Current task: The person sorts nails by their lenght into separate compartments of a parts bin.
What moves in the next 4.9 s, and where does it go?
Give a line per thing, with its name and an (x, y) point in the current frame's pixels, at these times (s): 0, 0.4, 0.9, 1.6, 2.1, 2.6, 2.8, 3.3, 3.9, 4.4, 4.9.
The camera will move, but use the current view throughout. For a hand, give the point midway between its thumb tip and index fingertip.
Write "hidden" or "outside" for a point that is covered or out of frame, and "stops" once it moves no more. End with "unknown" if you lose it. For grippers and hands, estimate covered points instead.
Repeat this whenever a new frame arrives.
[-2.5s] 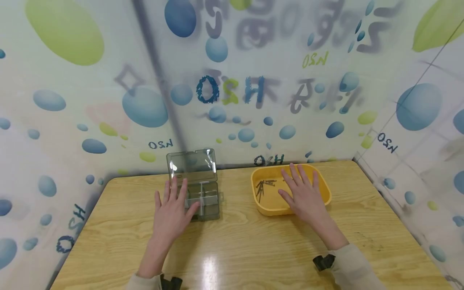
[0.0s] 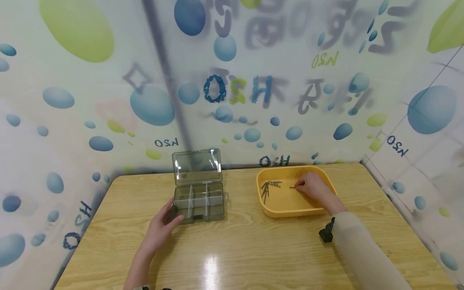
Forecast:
long dark nail: (292, 188) (292, 186) (294, 184) (274, 185) (255, 185) (242, 184) (237, 186) (221, 194) (211, 198) (219, 210) (219, 210)
right hand: (292, 188) (292, 188) (293, 185) (273, 187) (255, 188) (242, 186) (236, 188) (220, 196) (211, 200) (225, 192) (251, 182)

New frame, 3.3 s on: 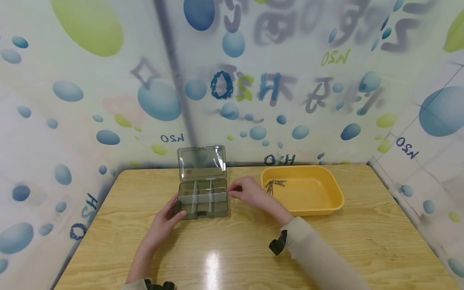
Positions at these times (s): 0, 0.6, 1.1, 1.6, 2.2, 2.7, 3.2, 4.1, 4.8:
long dark nail: (225, 192) (215, 195) (223, 207) stops
right hand: (224, 194) (216, 197) (229, 190) (256, 180) (275, 179) (284, 182) (277, 185) (270, 184) (270, 190)

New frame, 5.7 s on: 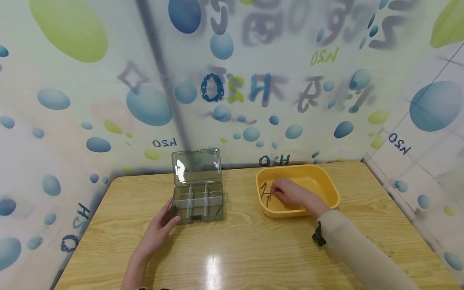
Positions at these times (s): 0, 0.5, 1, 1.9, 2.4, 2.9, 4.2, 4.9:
long dark nail: hidden (275, 186) (272, 181) (234, 191) (222, 199) (216, 209) stops
right hand: (269, 194) (273, 189) (276, 184) (237, 193) (224, 200) (215, 204) (269, 183) (268, 186)

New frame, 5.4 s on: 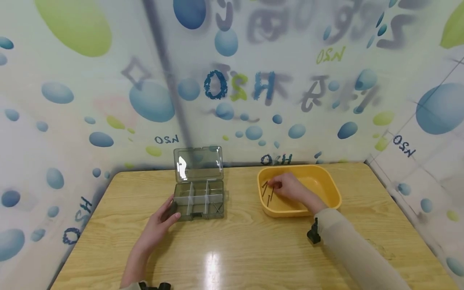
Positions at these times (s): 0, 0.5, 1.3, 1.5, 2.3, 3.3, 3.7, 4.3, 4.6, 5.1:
long dark nail: (272, 194) (270, 196) (271, 192) (272, 189) (272, 183) (239, 190) (226, 196) (219, 206) (219, 206) hidden
right hand: (268, 190) (270, 193) (272, 193) (274, 191) (274, 185) (241, 192) (228, 196) (220, 200) (223, 199) (245, 189)

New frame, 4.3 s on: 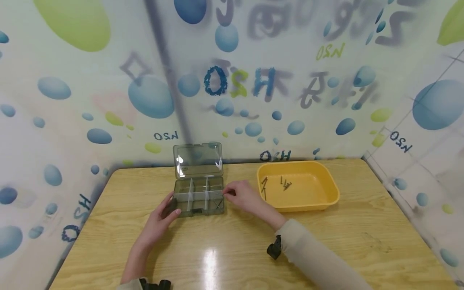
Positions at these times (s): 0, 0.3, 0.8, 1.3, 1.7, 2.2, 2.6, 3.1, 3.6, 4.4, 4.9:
long dark nail: (263, 187) (263, 187) (263, 187) (263, 187) (263, 187) (263, 187) (263, 187) (265, 187) (267, 190) (270, 193) (275, 184)
right hand: (220, 196) (223, 195) (244, 185) (269, 181) (270, 185) (263, 183) (262, 183) (263, 183) (267, 189) (272, 195) (272, 186)

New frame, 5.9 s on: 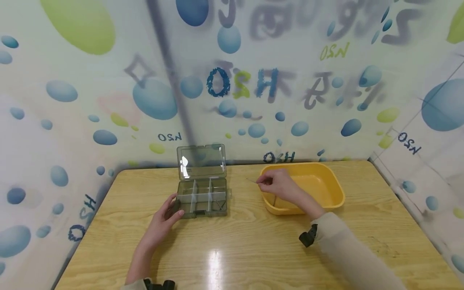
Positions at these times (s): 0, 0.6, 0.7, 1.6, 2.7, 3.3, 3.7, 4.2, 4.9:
long dark nail: (255, 182) (232, 187) (229, 187) (220, 195) hidden hidden hidden hidden hidden
right hand: (254, 186) (234, 190) (231, 191) (219, 196) (249, 182) (272, 183) (273, 194) (270, 198) (272, 201)

